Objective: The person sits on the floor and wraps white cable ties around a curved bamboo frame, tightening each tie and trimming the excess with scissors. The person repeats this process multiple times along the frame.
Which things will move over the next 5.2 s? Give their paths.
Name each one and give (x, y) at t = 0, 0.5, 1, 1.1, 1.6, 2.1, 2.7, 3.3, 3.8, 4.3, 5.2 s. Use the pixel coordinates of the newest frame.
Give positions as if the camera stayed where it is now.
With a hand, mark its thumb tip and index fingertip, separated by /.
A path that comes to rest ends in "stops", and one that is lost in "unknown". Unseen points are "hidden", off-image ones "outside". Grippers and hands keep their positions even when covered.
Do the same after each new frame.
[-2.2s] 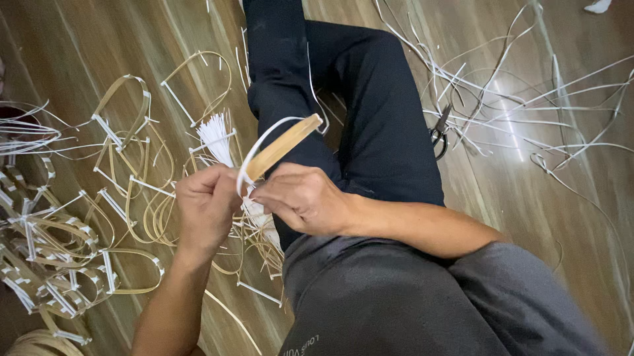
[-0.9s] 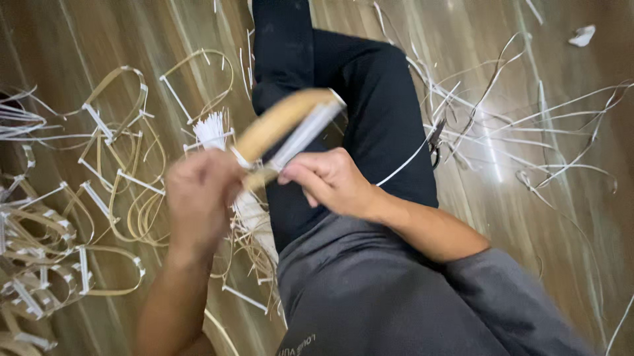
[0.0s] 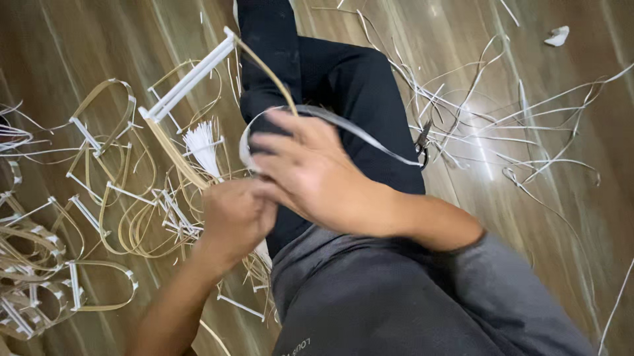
curved bamboo frame with white crossbars: (213, 114) (154, 103) (213, 94) (135, 86) (252, 121) (293, 178) (206, 105) (113, 104) (255, 140) (261, 143) (250, 129)
long white binding strip: (312, 112) (268, 94) (253, 151) (238, 161) (304, 129) (219, 177) (276, 132) (288, 182) (350, 224) (285, 219) (242, 165)
left hand: (277, 193)/(276, 198) (255, 168)/(244, 173) (168, 106)/(177, 124) (99, 84)/(115, 91) (227, 166)/(221, 181) (244, 203)/(260, 209) (249, 165)/(247, 169) (66, 100)/(84, 121) (239, 194)/(236, 201) (230, 186)/(244, 190) (225, 176)/(234, 185)
right hand: (267, 193)/(263, 161) (288, 190)/(284, 189) (272, 199)/(265, 190) (288, 215)/(280, 204) (263, 192)/(255, 170) (221, 163)/(206, 155) (255, 194)/(254, 182) (336, 251)/(332, 247) (261, 193)/(254, 194) (235, 167)/(227, 155) (269, 189)/(260, 182)

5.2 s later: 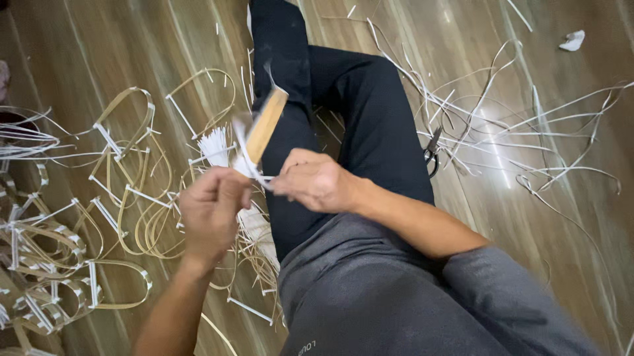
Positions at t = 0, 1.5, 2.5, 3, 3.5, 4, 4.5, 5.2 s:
curved bamboo frame with white crossbars: (261, 133) (299, 175) (278, 202) (274, 177) (282, 176) (285, 170) (278, 168) (230, 106)
long white binding strip: (253, 168) (215, 159) (244, 172) (275, 189) (276, 194) (288, 170) (280, 177) (308, 153)
left hand: (236, 178)/(244, 187) (259, 203)/(274, 216) (265, 195)/(279, 200) (241, 175)/(253, 188) (248, 172)/(263, 184) (253, 172)/(258, 156) (254, 174)/(257, 158) (207, 97)/(196, 83)
right hand: (278, 192)/(269, 185) (200, 142)/(189, 136) (238, 193)/(239, 183) (287, 183)/(278, 184) (285, 190)/(283, 183) (283, 187)/(269, 180) (292, 192)/(287, 188) (326, 155)/(324, 125)

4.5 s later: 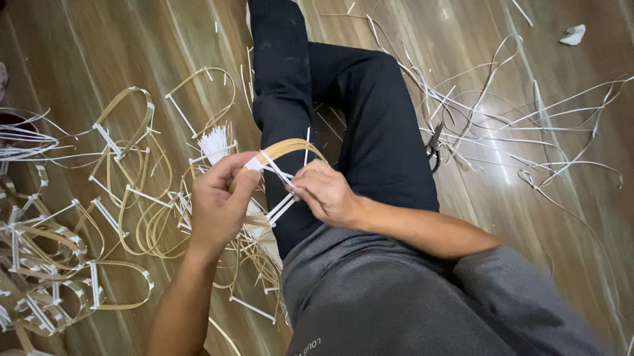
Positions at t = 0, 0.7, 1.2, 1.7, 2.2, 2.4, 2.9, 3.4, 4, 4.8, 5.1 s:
curved bamboo frame with white crossbars: (280, 166) (232, 104) (288, 178) (303, 201) (302, 197) (304, 199) (289, 184) (287, 172) (301, 185) stops
long white binding strip: (282, 175) (311, 150) (354, 172) (348, 205) (300, 149) (341, 120) (292, 60) (373, 149) (357, 202) (327, 186) (331, 230)
left hand: (257, 172)/(259, 156) (209, 94)/(198, 81) (268, 171)/(264, 159) (296, 191)/(275, 172) (291, 190)/(283, 176) (290, 197)/(284, 182) (279, 193)/(267, 177) (269, 170)/(270, 160) (275, 187)/(277, 203) (272, 191)/(277, 202) (273, 194)/(276, 184)
right hand: (295, 190)/(290, 186) (329, 152)/(327, 122) (414, 137)/(407, 77) (285, 171)/(268, 171) (291, 195)/(304, 118) (350, 154)/(365, 92) (325, 206)/(320, 167) (296, 204)/(289, 203) (323, 230)/(313, 230) (281, 234)/(272, 238) (279, 218)/(278, 213)

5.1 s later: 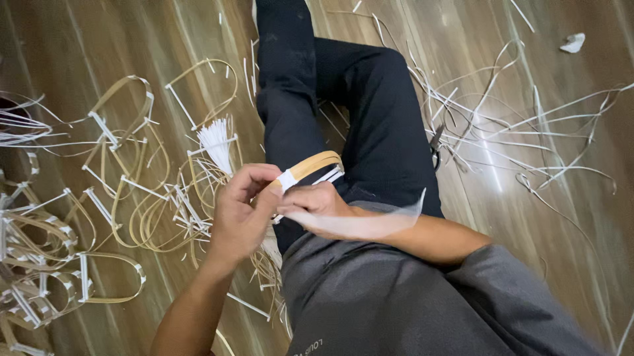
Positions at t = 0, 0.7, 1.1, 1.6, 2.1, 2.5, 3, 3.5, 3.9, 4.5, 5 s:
curved bamboo frame with white crossbars: (302, 178) (300, 173) (315, 176) (320, 187) (279, 189) (287, 174) (259, 154) (266, 156) (180, 169) (268, 173) (255, 169)
long white binding strip: (332, 224) (327, 270) (304, 175) (309, 187) (261, 102) (344, 192) (350, 183) (281, 191) (303, 159) (372, 260) (361, 179)
left hand: (276, 186)/(279, 177) (280, 168)/(271, 159) (298, 183)/(290, 175) (304, 191)/(297, 184) (285, 187)/(265, 182) (261, 174)/(252, 169) (262, 174)/(247, 169) (271, 192)/(259, 185) (145, 188)/(137, 188) (252, 172)/(243, 163) (237, 176)/(225, 167)
right hand: (280, 211)/(279, 206) (310, 238)/(315, 234) (293, 142)/(283, 133) (278, 174)/(260, 155) (274, 195)/(258, 164) (364, 216)/(348, 196) (368, 184)/(356, 132) (290, 208)/(272, 163) (380, 152)/(359, 121) (302, 156)/(290, 145) (446, 145)/(450, 129)

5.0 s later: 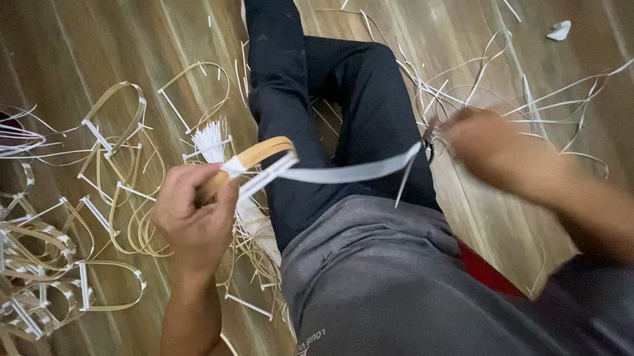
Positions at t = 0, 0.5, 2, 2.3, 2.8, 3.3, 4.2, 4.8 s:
curved bamboo frame with white crossbars: (250, 166) (261, 165) (314, 174) (297, 178) (291, 181) (302, 171) (308, 166) (297, 184)
long white binding strip: (357, 172) (276, 179) (492, 89) (495, 121) (522, 273) (408, 270) (355, 318) (390, 328)
left hand: (233, 174)/(220, 165) (264, 184)/(253, 171) (300, 183)/(292, 164) (300, 180)/(290, 162) (282, 178)/(273, 164) (291, 179)/(281, 165) (301, 175)/(286, 162) (298, 183)/(288, 170)
right hand: (438, 134)/(442, 119) (291, 194)/(268, 155) (299, 124)/(285, 72) (301, 143)/(287, 87) (309, 163)/(309, 126) (312, 175)/(310, 163) (317, 175)/(318, 162) (317, 178)/(308, 143)

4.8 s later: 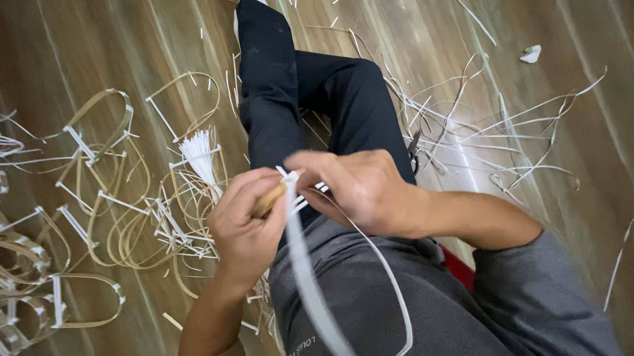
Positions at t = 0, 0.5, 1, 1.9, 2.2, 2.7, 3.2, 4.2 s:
curved bamboo frame with white crossbars: (285, 193) (278, 212) (302, 200) (285, 202) (297, 196) (301, 193) (304, 195) (303, 204)
long white binding strip: (376, 336) (400, 321) (361, 269) (304, 192) (304, 214) (300, 205) (323, 210) (328, 228)
left hand: (286, 193)/(277, 180) (282, 211)/(272, 196) (279, 210)/(274, 195) (286, 205)/(278, 193) (288, 202)/(281, 188) (294, 200)/(288, 186) (297, 197)/(288, 186) (295, 211)/(289, 196)
right hand: (305, 188)/(297, 152) (275, 179)/(262, 154) unknown

